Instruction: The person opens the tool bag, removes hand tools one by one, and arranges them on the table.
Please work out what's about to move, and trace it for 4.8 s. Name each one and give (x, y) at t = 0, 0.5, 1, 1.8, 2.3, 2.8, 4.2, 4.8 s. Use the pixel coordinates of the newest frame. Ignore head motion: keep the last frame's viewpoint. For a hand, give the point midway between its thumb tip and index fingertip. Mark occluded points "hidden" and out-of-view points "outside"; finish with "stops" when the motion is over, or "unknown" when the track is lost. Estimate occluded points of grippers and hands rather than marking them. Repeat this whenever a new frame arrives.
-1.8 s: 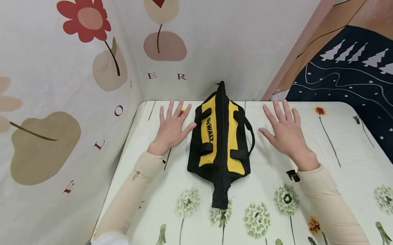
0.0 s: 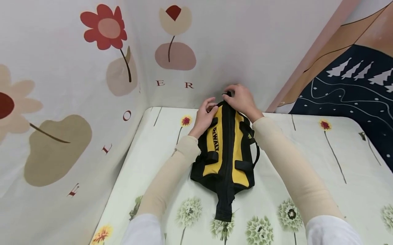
left hand: (211, 102) (213, 102) (215, 102) (214, 101) (212, 100) (212, 100) (213, 97) (221, 113)
right hand: (219, 94) (220, 94) (224, 90) (225, 110) (227, 143) (226, 172) (243, 153) (233, 146)

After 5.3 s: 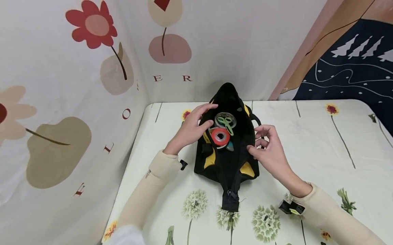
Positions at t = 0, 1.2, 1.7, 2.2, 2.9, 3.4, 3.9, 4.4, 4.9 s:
left hand: (209, 114) (189, 124) (194, 125) (202, 119) stops
right hand: (247, 139) (268, 141) (264, 138) (270, 119) (228, 110) (221, 121) (224, 128) stops

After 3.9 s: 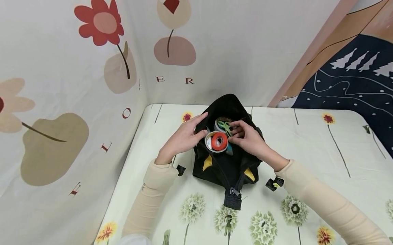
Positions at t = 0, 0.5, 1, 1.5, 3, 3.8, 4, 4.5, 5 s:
light green scissors: (227, 129) (226, 129) (226, 129) (226, 129) (231, 123) (243, 121) (246, 121) (257, 120) (276, 121)
right hand: (225, 132) (223, 133) (223, 131) (224, 132) (230, 138) (238, 140) (241, 139) (251, 138) (267, 139)

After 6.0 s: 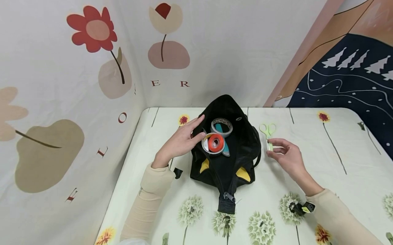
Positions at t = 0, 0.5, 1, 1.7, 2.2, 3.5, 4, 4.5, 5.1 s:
right hand: (263, 147) (259, 151) (258, 151) (260, 152) (261, 152) (261, 125) (243, 118) (230, 120) (218, 130)

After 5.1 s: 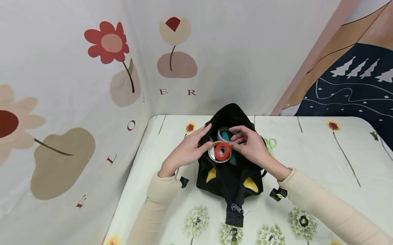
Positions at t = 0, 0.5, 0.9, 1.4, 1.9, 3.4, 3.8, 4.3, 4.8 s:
red tape roll: (222, 152) (223, 151) (223, 151) (223, 151) (223, 151) (224, 147) (229, 145) (234, 144) (246, 142)
right hand: (225, 138) (223, 142) (223, 145) (221, 145) (221, 146) (225, 145) (230, 144) (235, 143) (249, 142)

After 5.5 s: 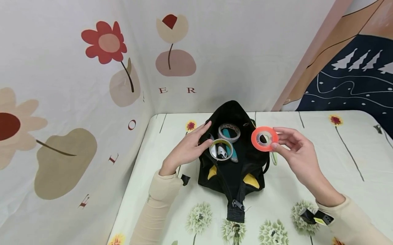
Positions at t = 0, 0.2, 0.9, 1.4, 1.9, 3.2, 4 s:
red tape roll: (265, 139) (272, 138) (289, 139) (291, 142) (287, 146) (284, 149) (284, 149)
right hand: (266, 139) (273, 138) (292, 138) (293, 141) (288, 145) (288, 148) (289, 149)

